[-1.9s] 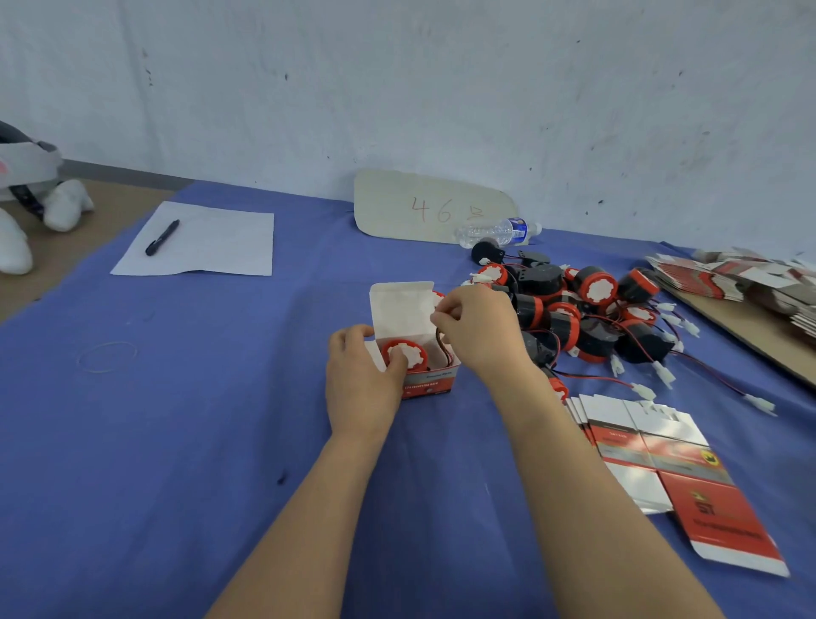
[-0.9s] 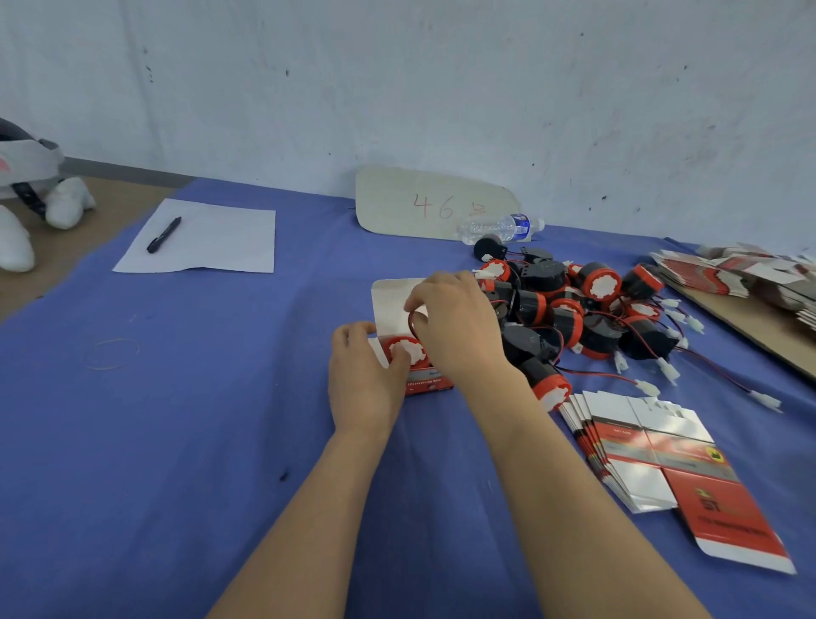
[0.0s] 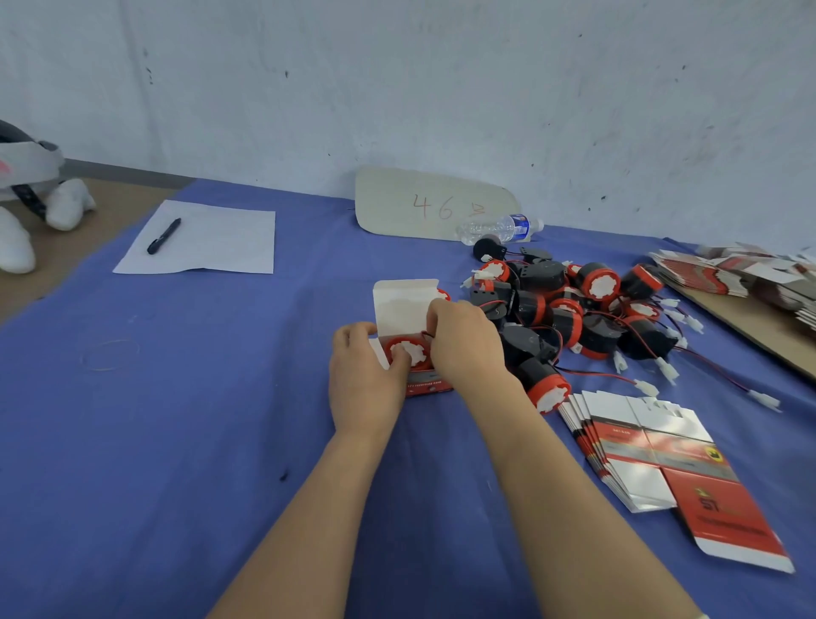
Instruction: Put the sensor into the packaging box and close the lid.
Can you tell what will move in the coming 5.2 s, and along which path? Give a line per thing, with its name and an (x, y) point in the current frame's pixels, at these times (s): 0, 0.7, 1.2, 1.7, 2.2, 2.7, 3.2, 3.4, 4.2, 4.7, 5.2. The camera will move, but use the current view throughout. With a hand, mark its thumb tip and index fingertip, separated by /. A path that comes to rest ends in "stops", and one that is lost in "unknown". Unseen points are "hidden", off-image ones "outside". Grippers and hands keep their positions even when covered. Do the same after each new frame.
red and white packaging box: (412, 357) (416, 357) (414, 357) (416, 358) (416, 359) (418, 359) (421, 361) (426, 365) (427, 361) (429, 341) hidden
left hand: (395, 341)/(374, 322) (396, 340)/(373, 324) (394, 341)/(373, 324) (396, 343)/(373, 324) (400, 338)/(361, 308) (398, 345)/(368, 313) (390, 339)/(398, 333) (381, 346)/(406, 339) (412, 346)/(420, 342) (407, 337)/(403, 313) unknown
right hand: (448, 332)/(434, 325) (421, 332)/(439, 341) (444, 335)/(438, 331) (462, 354)/(441, 349) (432, 355)/(429, 347) (451, 343)/(439, 336) (447, 344)/(439, 338) (450, 335)/(449, 326) (448, 344)/(440, 347) (455, 334)/(450, 323) unknown

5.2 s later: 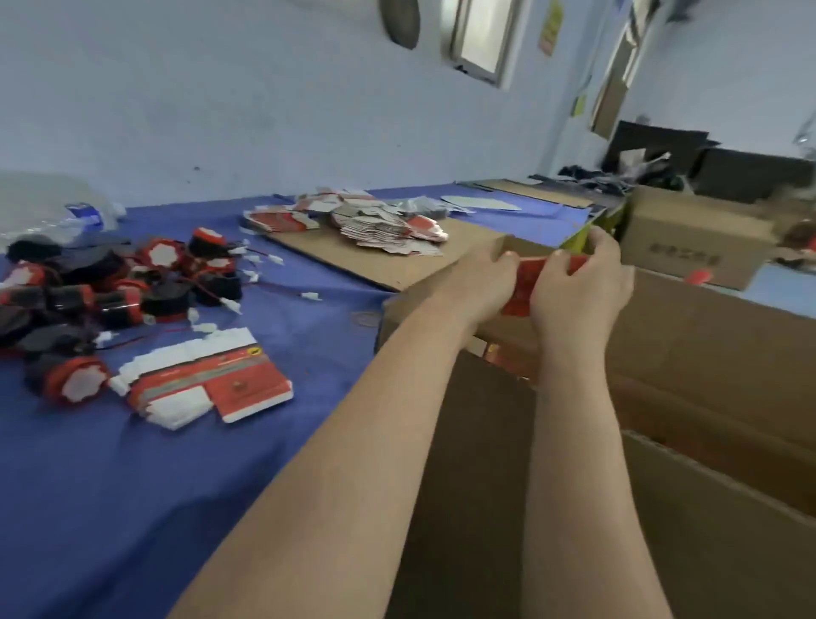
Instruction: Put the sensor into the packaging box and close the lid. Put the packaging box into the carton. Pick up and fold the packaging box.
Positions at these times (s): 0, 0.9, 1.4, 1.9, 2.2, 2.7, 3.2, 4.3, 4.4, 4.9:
red and white packaging box: (210, 378) (246, 363) (228, 347) (42, 269) outside outside outside outside outside outside
left hand: (509, 246)/(504, 242) (217, 352)/(201, 361) (191, 321)/(193, 334) outside outside outside outside outside outside outside
right hand: (566, 250)/(587, 228) (277, 362)/(280, 354) (271, 340)/(296, 331) (122, 242)/(139, 232) outside outside outside outside outside outside

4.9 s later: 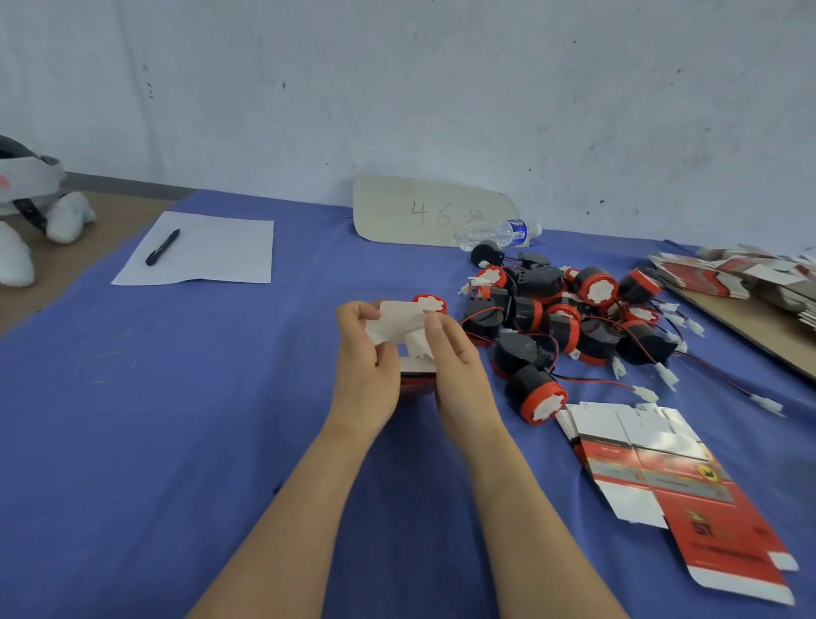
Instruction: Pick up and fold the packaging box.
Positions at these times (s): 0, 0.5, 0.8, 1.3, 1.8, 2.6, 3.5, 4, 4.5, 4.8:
red and white packaging box: (408, 348) (402, 363) (408, 364) (410, 327) (389, 334) (402, 351) (418, 343) (406, 353) (419, 354) (416, 362)
left hand: (378, 345)/(377, 313) (353, 311)/(369, 305) (361, 313)/(384, 297) (360, 314)/(390, 315) (355, 309)/(360, 306) (363, 311)/(378, 340) (367, 294)/(387, 319) (353, 301)/(413, 313) (417, 340)/(403, 350) (353, 354)/(343, 329)
right hand: (422, 324)/(404, 317) (404, 354)/(399, 325) (390, 357)/(396, 334) (442, 308)/(423, 294) (386, 378)/(384, 326) (487, 299)/(472, 309) (466, 316)/(464, 351) (431, 343)/(429, 360) (462, 331)/(445, 350) (471, 353)/(458, 360)

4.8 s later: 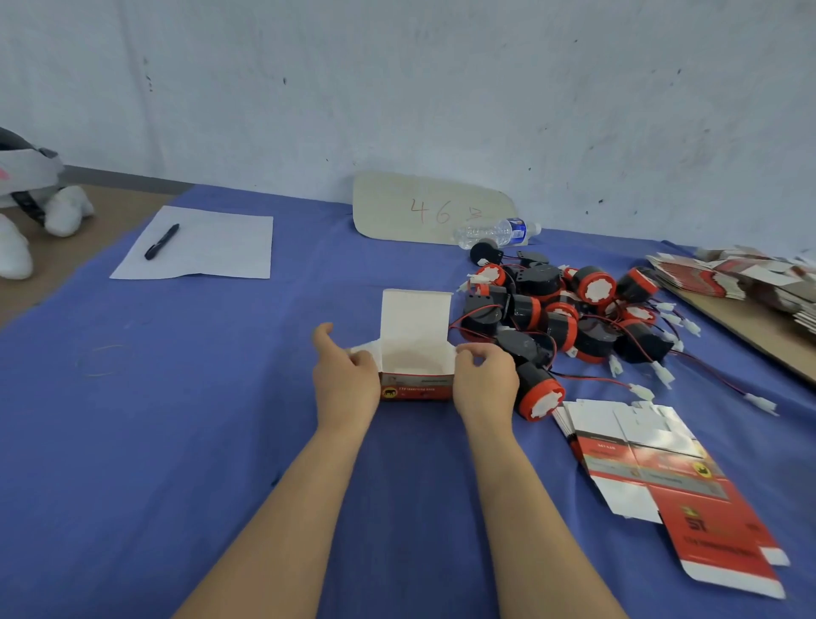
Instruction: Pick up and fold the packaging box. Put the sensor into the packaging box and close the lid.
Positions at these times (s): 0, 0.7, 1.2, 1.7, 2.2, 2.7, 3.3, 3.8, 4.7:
round red and black sensor: (538, 393) (526, 389) (473, 280) (418, 340) (417, 340) (407, 354) (413, 351) stops
left hand: (352, 349)/(343, 324) (424, 373)/(395, 338) (437, 381)/(402, 346) (433, 377)/(391, 321) (438, 377)/(373, 301) (418, 361)/(409, 326) (422, 351)/(418, 342) stops
right hand: (470, 349)/(457, 357) (502, 357)/(513, 323) (447, 285)/(484, 260) (404, 348)/(432, 320) (410, 340)/(438, 324) (429, 344)/(419, 348) (496, 309)/(485, 303) (455, 303)/(439, 298) (411, 308)/(434, 340)

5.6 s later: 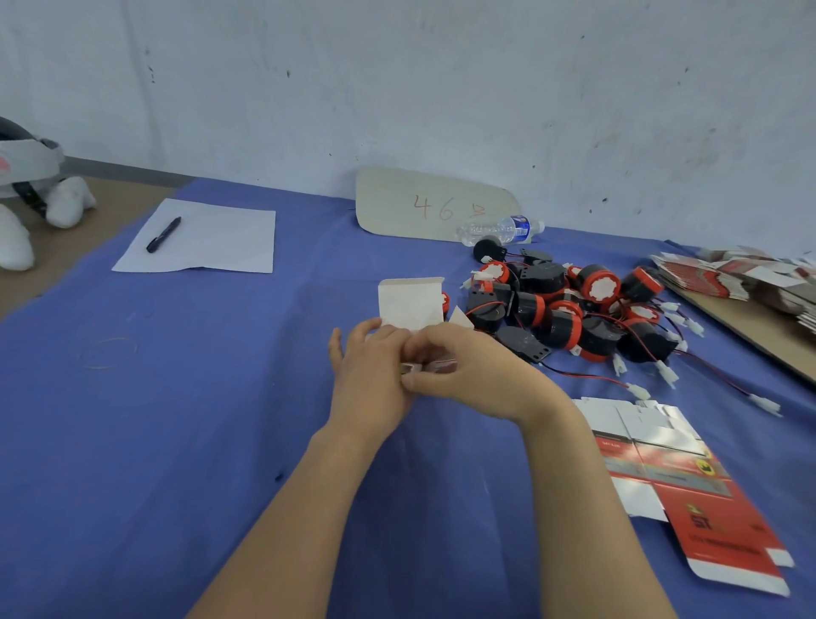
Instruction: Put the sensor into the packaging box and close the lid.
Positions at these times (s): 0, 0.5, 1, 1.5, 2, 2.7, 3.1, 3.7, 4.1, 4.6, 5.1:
red and white packaging box: (413, 334) (420, 350) (424, 351) (422, 352) (422, 351) (415, 346) (422, 349) (417, 351) (413, 348) (416, 353) (424, 365)
left hand: (407, 356)/(415, 356) (421, 349)/(414, 350) (425, 347)/(414, 352) (426, 348)/(413, 352) (431, 354)/(420, 333) (427, 348)/(411, 320) (420, 348)/(362, 275) (395, 348)/(384, 309) (404, 349)/(387, 313) (400, 347)/(390, 312) (375, 345)/(402, 346)
right hand: (403, 376)/(402, 364) (436, 323)/(412, 319) (442, 310)/(461, 322) (435, 337)/(452, 350) (447, 344)/(476, 318) (424, 327)/(421, 318) (436, 332)/(436, 359) (451, 327)/(443, 309) (430, 314)/(436, 327) (442, 351)/(437, 332) (443, 351)/(453, 326)

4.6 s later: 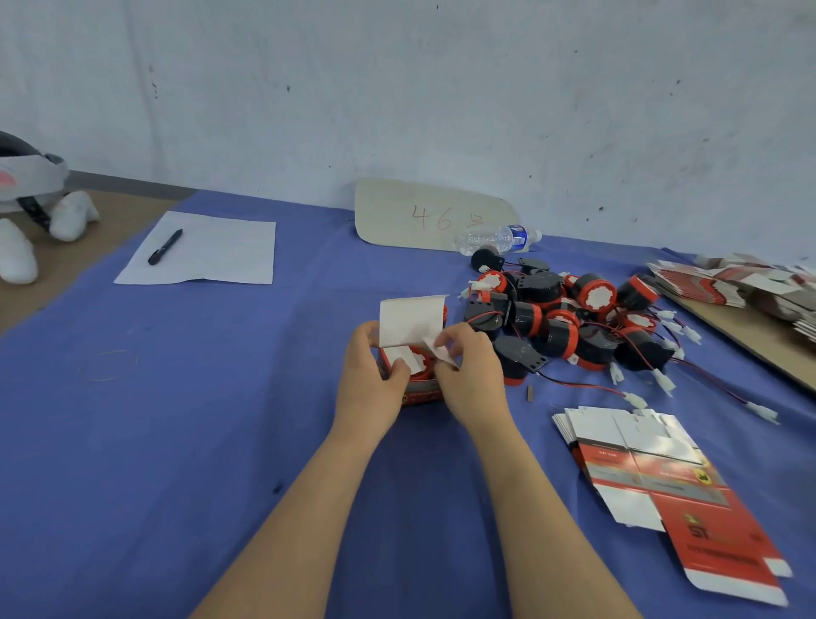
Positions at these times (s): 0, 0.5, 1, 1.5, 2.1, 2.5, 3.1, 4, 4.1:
red and white packaging box: (414, 362) (422, 375) (426, 376) (417, 369) (425, 369) (426, 372) (425, 370) (447, 350) (516, 330)
left hand: (398, 357)/(388, 323) (374, 356)/(400, 356) (423, 355)/(421, 339) (396, 354)/(374, 318) (414, 369)/(415, 338) (414, 355)/(409, 343) (401, 355)/(410, 345) (422, 339)/(413, 318) (488, 310)/(476, 284)
right hand: (440, 360)/(435, 342) (441, 360)/(451, 335) (436, 359)/(430, 337) (435, 355)/(436, 331) (437, 359)/(446, 336) (445, 347)/(444, 336) (441, 358)/(441, 334) (480, 346)/(471, 324) (558, 330)/(552, 306)

